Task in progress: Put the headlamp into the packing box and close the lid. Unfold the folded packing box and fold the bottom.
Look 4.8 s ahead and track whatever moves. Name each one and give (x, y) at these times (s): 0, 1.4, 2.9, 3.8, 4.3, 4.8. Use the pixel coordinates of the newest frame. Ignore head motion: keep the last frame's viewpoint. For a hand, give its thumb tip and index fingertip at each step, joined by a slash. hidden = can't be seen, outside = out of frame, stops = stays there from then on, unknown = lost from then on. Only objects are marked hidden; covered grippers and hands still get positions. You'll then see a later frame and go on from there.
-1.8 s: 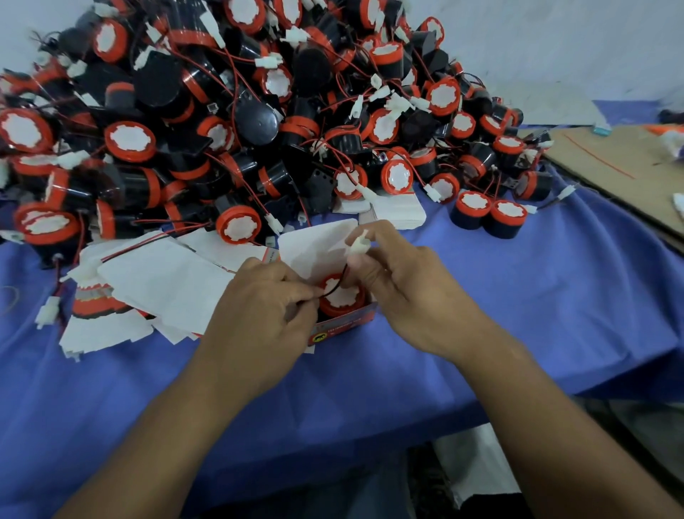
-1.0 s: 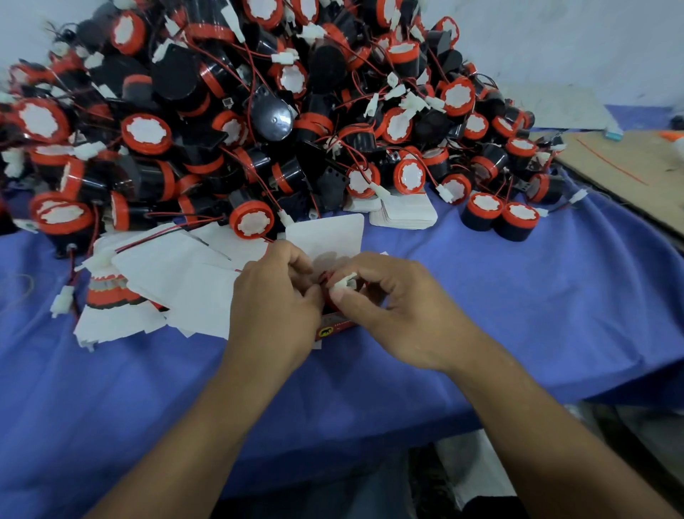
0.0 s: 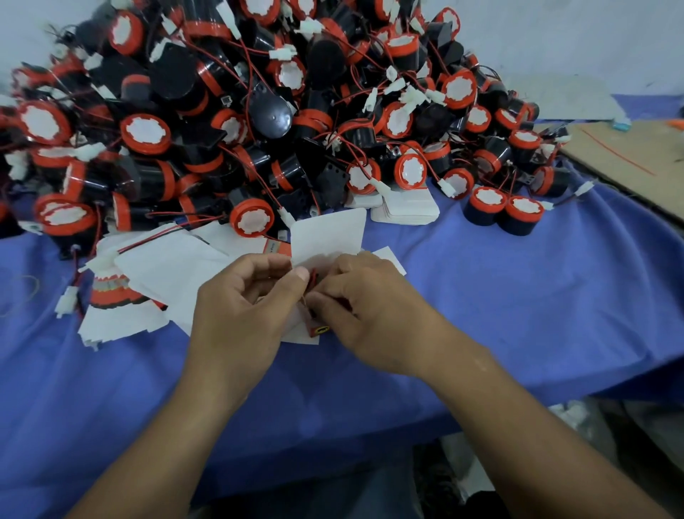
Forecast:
red and white packing box: (321, 305) (334, 300) (341, 309) (365, 294) hidden hidden
black and red headlamp with wire: (313, 282) (343, 298) hidden hidden hidden hidden
left hand: (301, 269)/(297, 261) (314, 286)/(315, 232) (321, 299)/(337, 268) (315, 312)/(285, 243) unknown
right hand: (312, 293)/(318, 318) (354, 284)/(365, 250) (357, 301)/(339, 270) (360, 318)/(353, 266) unknown

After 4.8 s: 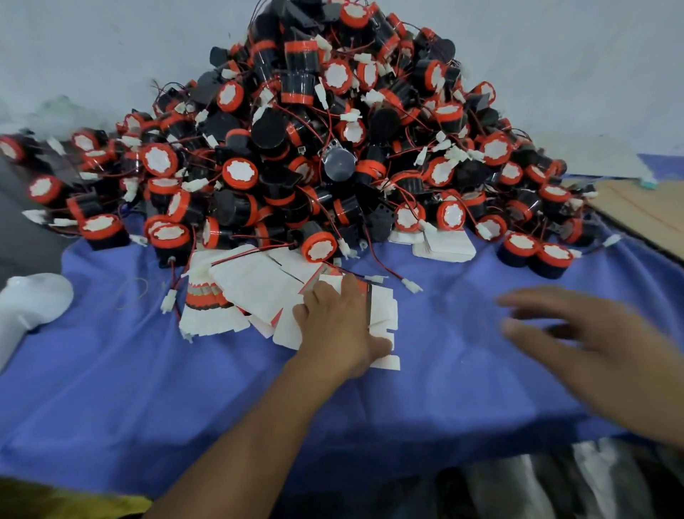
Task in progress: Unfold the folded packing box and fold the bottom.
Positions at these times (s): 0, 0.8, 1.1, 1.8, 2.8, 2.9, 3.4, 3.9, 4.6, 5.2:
red and white packing box: hidden (408, 267) (445, 268) (433, 276) (444, 282) (434, 281) (435, 291) (412, 286) (419, 281) (430, 281)

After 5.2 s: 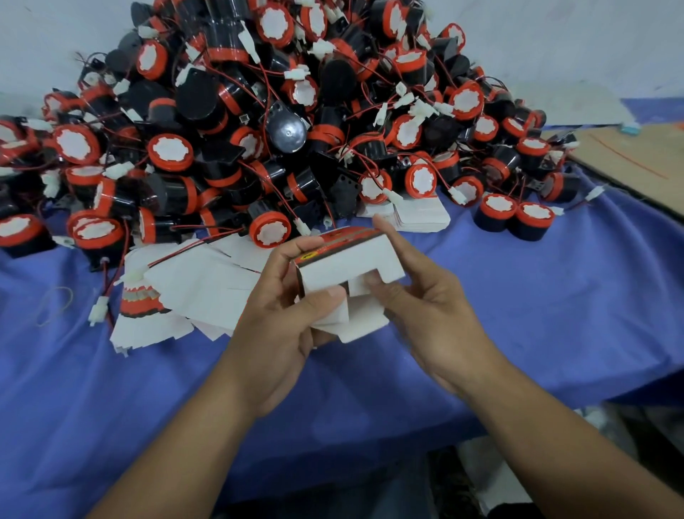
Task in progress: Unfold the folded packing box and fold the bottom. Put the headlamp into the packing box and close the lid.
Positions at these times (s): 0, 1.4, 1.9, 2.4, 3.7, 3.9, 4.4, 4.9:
red and white packing box: (344, 278) (351, 276) (335, 287) (343, 291) (350, 300) (354, 310) (360, 305) (361, 311)
black and red headlamp with wire: (268, 226) (268, 226) (268, 226) (268, 226) (268, 226) (268, 226) (268, 226) (284, 238)
left hand: (338, 293)/(333, 244) (365, 310)/(335, 233) (365, 320)/(337, 247) (371, 320)/(331, 245) (324, 341)/(322, 298) (357, 330)/(339, 303) (324, 282)/(314, 252) (293, 252)/(272, 219)
right hand: (367, 276)/(369, 222) (395, 244)/(345, 241) (344, 288)/(341, 231) (355, 271)/(349, 221) (371, 336)/(390, 315) (367, 328)/(391, 312) (373, 322)/(395, 298) (376, 283)/(387, 288)

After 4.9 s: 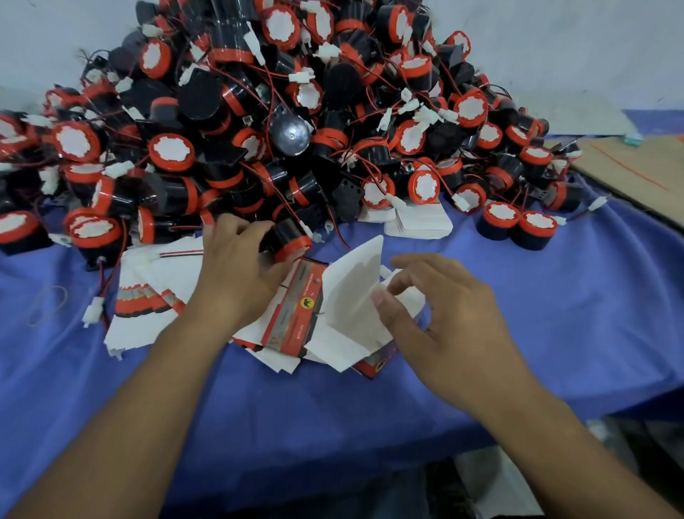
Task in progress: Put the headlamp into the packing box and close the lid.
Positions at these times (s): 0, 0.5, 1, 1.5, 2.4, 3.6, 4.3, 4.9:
red and white packing box: (361, 321) (361, 321) (361, 321) (361, 321) (368, 323) (377, 313) (383, 316) (371, 315)
black and red headlamp with wire: (285, 242) (336, 175) (431, 222) (395, 246) (397, 282) (389, 296) (386, 303) (376, 296)
left hand: (294, 256)/(273, 222) (356, 211)/(312, 146) (347, 267)/(370, 271) (366, 265)/(377, 243) (369, 334)/(357, 283) (378, 313)/(371, 329) (377, 317)/(380, 294) (373, 314)/(326, 257)
right hand: (379, 291)/(390, 296) (350, 308)/(396, 205) (429, 223)/(434, 207) (406, 263)/(371, 216) (384, 308)/(389, 254) (400, 307)/(376, 288) (409, 283)/(402, 276) (403, 295)/(388, 286)

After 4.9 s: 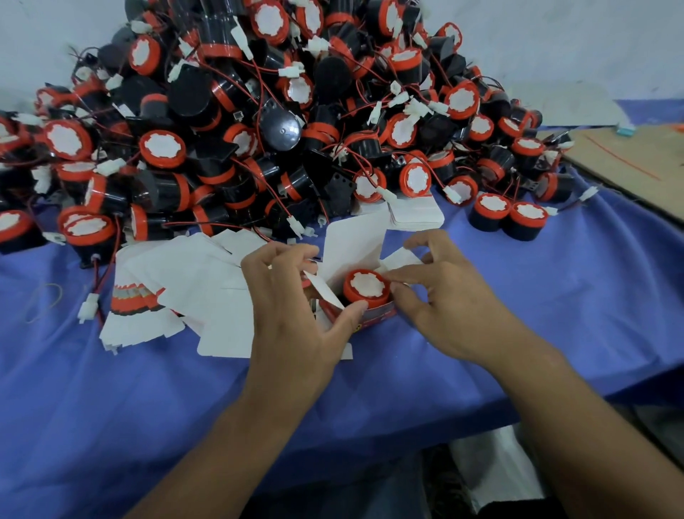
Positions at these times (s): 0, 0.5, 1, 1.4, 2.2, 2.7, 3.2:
red and white packing box: (361, 306) (356, 299) (358, 296) (357, 300) (356, 307) (345, 303) (351, 301)
left hand: (364, 305)/(315, 249) (350, 299)/(319, 249) (351, 297)/(364, 278) (339, 295)/(350, 257) (345, 304)/(351, 272) (343, 321)/(350, 272) (345, 322)/(353, 280)
right hand: (394, 286)/(379, 278) (371, 282)/(377, 275) (387, 256)/(395, 231) (378, 288)/(368, 270) (372, 303)/(355, 273) (351, 338)/(349, 259) (343, 343)/(348, 262)

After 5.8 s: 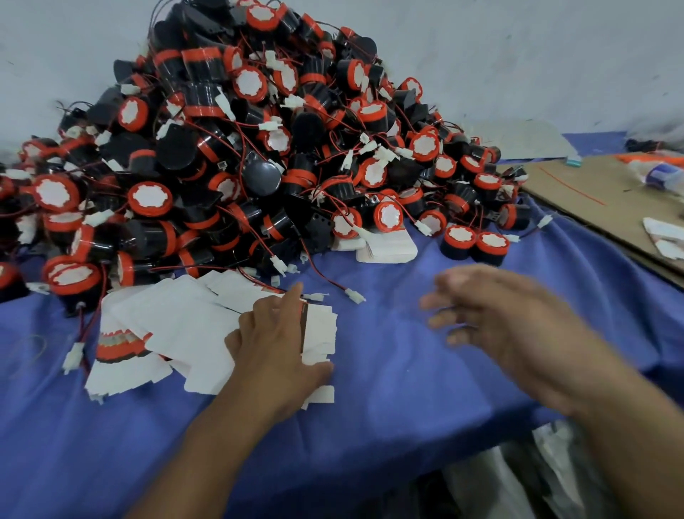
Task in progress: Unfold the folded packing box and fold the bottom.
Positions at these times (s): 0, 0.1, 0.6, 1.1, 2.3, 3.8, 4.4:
red and white packing box: hidden hidden (291, 339) (320, 293) (301, 315) (342, 300) (311, 303)

